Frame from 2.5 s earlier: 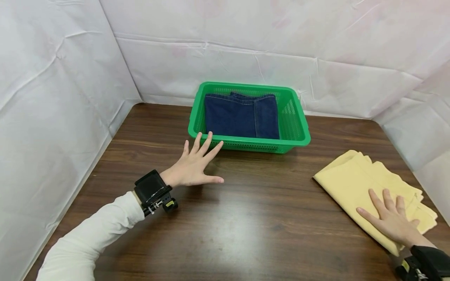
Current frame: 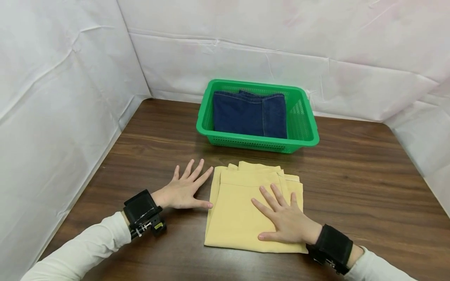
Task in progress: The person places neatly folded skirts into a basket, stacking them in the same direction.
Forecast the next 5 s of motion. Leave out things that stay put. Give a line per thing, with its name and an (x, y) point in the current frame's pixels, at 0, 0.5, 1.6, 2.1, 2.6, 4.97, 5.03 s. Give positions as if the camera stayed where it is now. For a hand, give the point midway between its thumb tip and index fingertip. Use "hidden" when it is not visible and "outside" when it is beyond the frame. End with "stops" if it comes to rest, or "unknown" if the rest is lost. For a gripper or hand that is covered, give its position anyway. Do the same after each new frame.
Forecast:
right hand: (255, 219) (278, 204) (289, 204) (286, 203) (285, 204) unknown

